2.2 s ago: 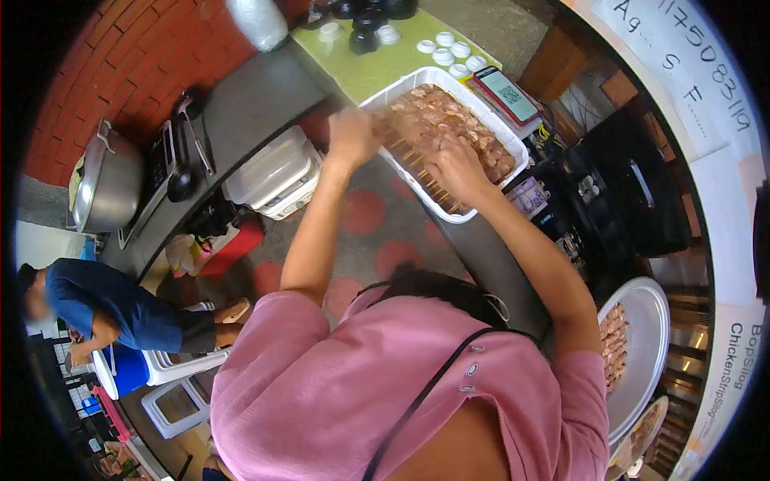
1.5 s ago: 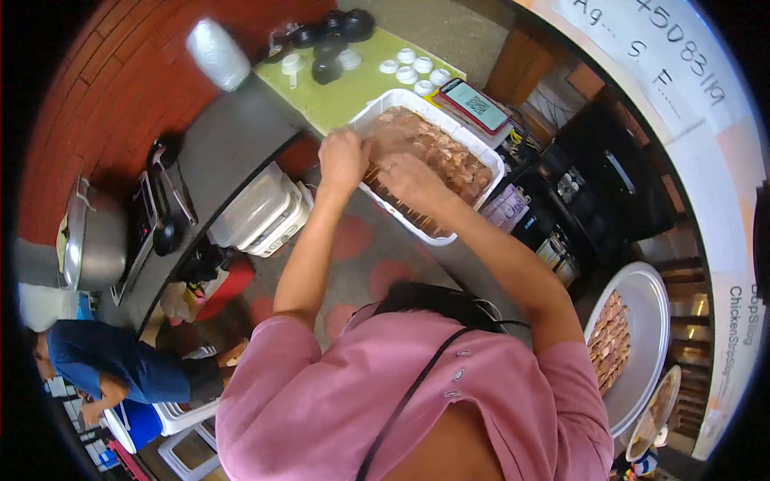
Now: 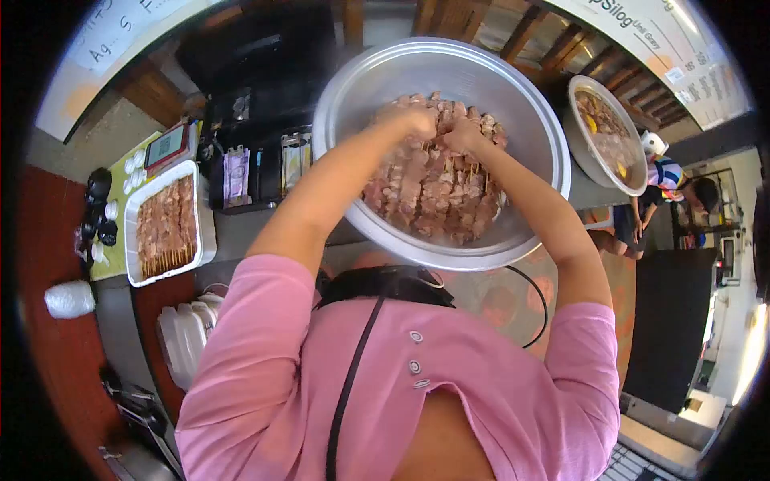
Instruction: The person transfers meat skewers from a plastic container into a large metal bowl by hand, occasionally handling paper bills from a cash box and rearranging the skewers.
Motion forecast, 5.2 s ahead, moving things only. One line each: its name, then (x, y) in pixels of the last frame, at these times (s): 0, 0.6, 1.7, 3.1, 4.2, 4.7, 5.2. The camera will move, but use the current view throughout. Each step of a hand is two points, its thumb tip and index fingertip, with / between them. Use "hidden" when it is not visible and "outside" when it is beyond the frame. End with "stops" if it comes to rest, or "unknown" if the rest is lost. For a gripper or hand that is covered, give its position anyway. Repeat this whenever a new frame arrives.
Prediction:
raw meat skewer: hidden hidden (145, 239) (449, 180) hidden hidden hidden
raw meat skewer: hidden hidden (151, 230) (475, 174) hidden hidden hidden
left hand: (419, 125)/(416, 107) (404, 121)/(400, 112) (168, 255)/(163, 257) (460, 130)/(453, 131) (415, 122)/(416, 113) (151, 266)/(148, 264) (148, 267)/(142, 267)
right hand: (440, 135)/(439, 135) (426, 100)/(427, 99) (170, 257)/(174, 253) (480, 134)/(479, 132) (455, 108)/(459, 106) (188, 201)/(185, 199) (159, 261)/(162, 257)

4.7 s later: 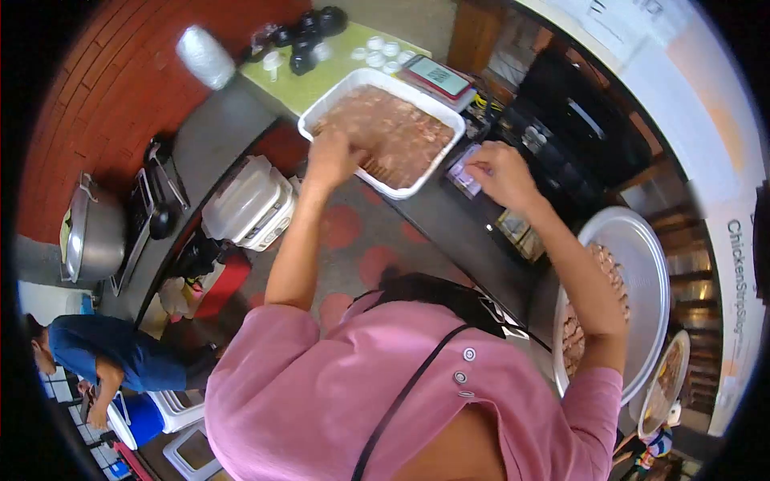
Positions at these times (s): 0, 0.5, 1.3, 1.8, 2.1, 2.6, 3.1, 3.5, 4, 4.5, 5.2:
raw meat skewer: hidden (342, 109) (352, 99) (574, 113) (618, 319) (579, 335) hidden hidden hidden hidden hidden
raw meat skewer: hidden (361, 114) (408, 99) (659, 283) (610, 354) (594, 347) hidden hidden hidden hidden hidden
left hand: (360, 149)/(357, 143) (337, 137)/(330, 130) (335, 98)/(328, 99) (556, 34)/(546, 30) (656, 281)/(650, 276) (607, 317)/(604, 311) (626, 318)/(626, 314) (421, 180)/(411, 179) (303, 127)/(289, 132) (308, 115)/(307, 113) (303, 102)/(302, 104)
right hand: (473, 166)/(471, 160) (359, 150)/(363, 150) (421, 72)/(426, 68) (704, 267)/(702, 267) (653, 332)/(652, 333) (616, 332)/(616, 327) (630, 310)/(635, 305) (466, 173)/(463, 170) (304, 131)/(316, 126) (322, 130)/(322, 130) (333, 99)/(333, 92)

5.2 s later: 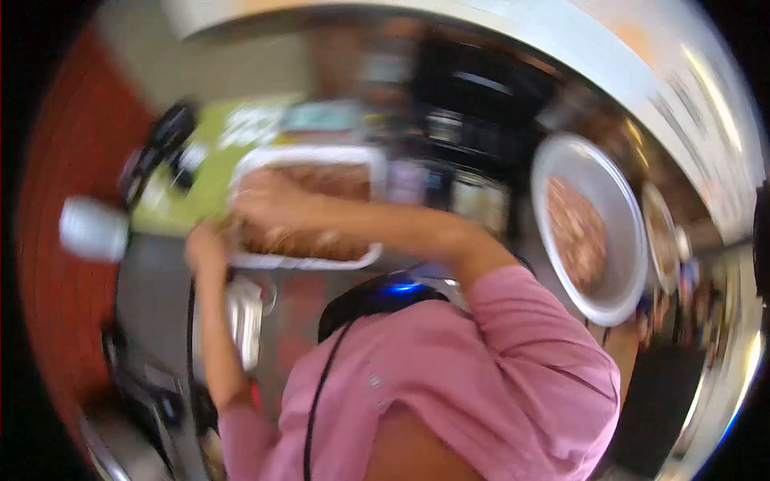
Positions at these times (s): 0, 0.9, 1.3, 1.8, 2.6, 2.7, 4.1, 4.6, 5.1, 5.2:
raw meat skewer: (233, 219) (610, 212) (584, 255) (573, 260) hidden hidden hidden hidden hidden hidden
raw meat skewer: hidden (619, 267) (597, 272) (589, 270) hidden hidden hidden hidden hidden hidden
left hand: (215, 226)/(215, 229) (617, 169)/(610, 169) (596, 233)/(594, 233) (594, 246)/(589, 238) (580, 201)/(585, 196) (524, 245)/(546, 253) (705, 137)/(686, 61) unknown
right hand: (249, 215)/(245, 207) (652, 239)/(651, 240) (620, 244)/(617, 242) (607, 240)/(608, 238) (626, 287)/(621, 288) (603, 330)/(593, 327) outside (503, 392)/(499, 392) (363, 254)/(359, 249) (355, 249)/(354, 248)

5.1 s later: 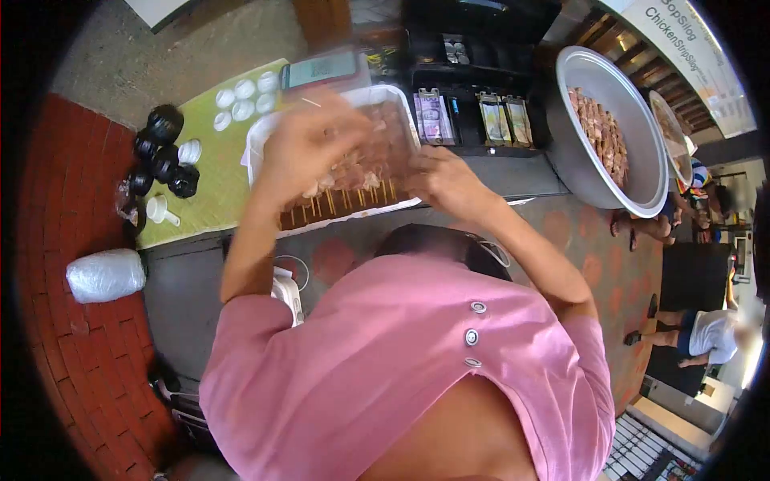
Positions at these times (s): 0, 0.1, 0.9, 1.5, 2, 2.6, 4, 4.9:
raw meat skewer: hidden (363, 139) (343, 128) (361, 95) (609, 57) (566, 119) (551, 127) hidden
raw meat skewer: hidden (392, 141) (393, 112) (511, 93) (666, 119) (646, 162) (623, 174) hidden
left hand: (311, 141)/(306, 135) (374, 179)/(378, 174) (344, 129)/(350, 118) (329, 58)/(333, 54) (599, 9)/(597, 3) (578, 81)/(575, 82) (562, 92)/(558, 91) (341, 125)/(337, 118)
right hand: (420, 188)/(415, 184) (406, 187)/(404, 187) (405, 157)/(392, 139) (534, 86)/(531, 79) (692, 128)/(691, 121) (665, 134)/(661, 129) (630, 150)/(631, 147) (505, 82)/(501, 76)

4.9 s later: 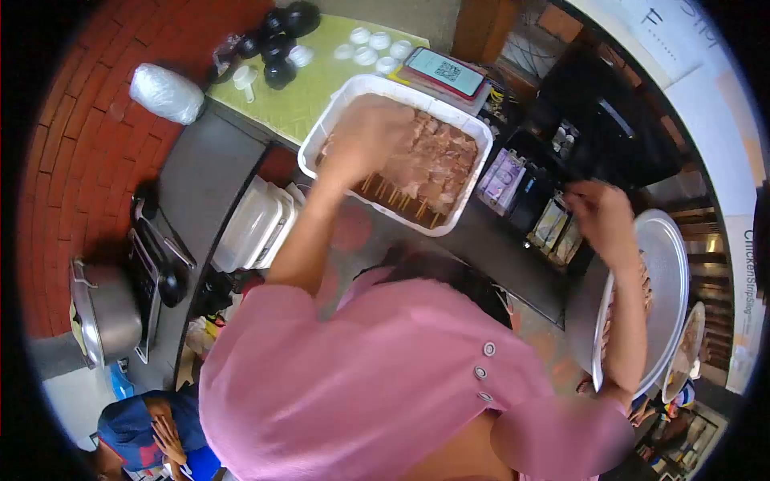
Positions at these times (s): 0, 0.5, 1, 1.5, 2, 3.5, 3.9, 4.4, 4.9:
raw meat skewer: hidden (345, 129) (354, 102) (561, 117) (639, 304) hidden hidden hidden hidden
raw meat skewer: hidden (366, 134) (393, 112) (664, 274) (644, 319) hidden hidden hidden hidden
raw meat skewer: hidden hidden hidden hidden hidden hidden hidden (363, 142) (382, 148)
left hand: (413, 131)/(415, 123) (351, 173)/(344, 170) (323, 94)/(324, 90) (486, 80)/(498, 76) (656, 280)/(658, 278) (592, 267)/(591, 258) (375, 187)/(372, 182) (374, 188)/(370, 185) (373, 139)/(368, 136)
right hand: (574, 198)/(576, 191) (367, 187)/(364, 179) (381, 141)/(383, 126) (653, 301)/(664, 299) (656, 315)/(660, 314) (634, 289)/(635, 274) (499, 224)/(495, 216) (396, 202)/(397, 198) (415, 179)/(414, 168)

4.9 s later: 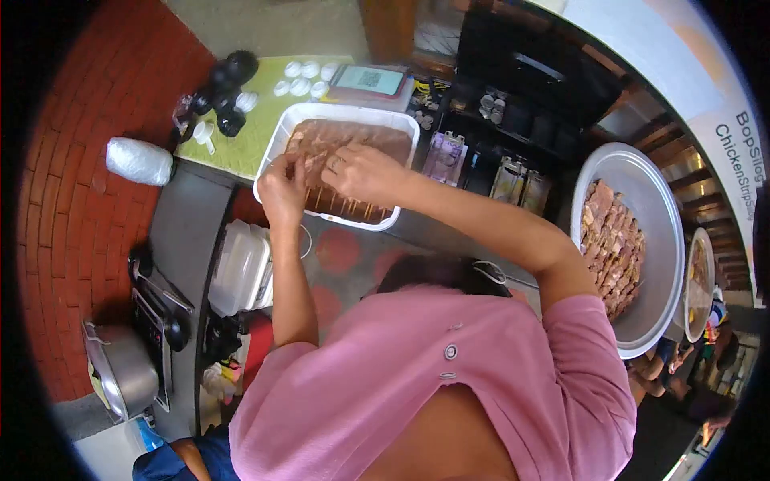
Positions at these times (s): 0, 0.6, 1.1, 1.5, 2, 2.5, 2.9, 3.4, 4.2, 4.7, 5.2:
raw meat skewer: (308, 162) (349, 192) (627, 194) (634, 255) (595, 270) (584, 268) hidden hidden hidden hidden hidden
raw meat skewer: (320, 149) (372, 166) (659, 221) (644, 266) (603, 282) (590, 277) hidden hidden hidden hidden hidden
raw meat skewer: hidden hidden hidden hidden hidden hidden hidden hidden (320, 161) (322, 170) (357, 199)
raw meat skewer: hidden hidden hidden hidden hidden hidden hidden hidden (346, 164) (395, 164) (524, 189)
left hand: (298, 157)/(294, 155) (306, 162)/(301, 160) (609, 176)/(608, 169) (654, 230)/(654, 223) (611, 241)/(607, 239) (598, 256)/(595, 248) (622, 243)/(620, 234) (349, 197)/(341, 194) (344, 190)/(333, 187) (318, 165)/(308, 165) (314, 156)/(310, 157)
right hand: (340, 180)/(336, 171) (399, 185)/(398, 176) (687, 238)/(689, 235) (663, 246)/(666, 247) (621, 260)/(622, 252) (609, 262)/(608, 254) (630, 238)/(630, 232) (409, 204)/(401, 197) (365, 199)/(359, 193) (402, 140)/(404, 133) (549, 172)/(556, 168)

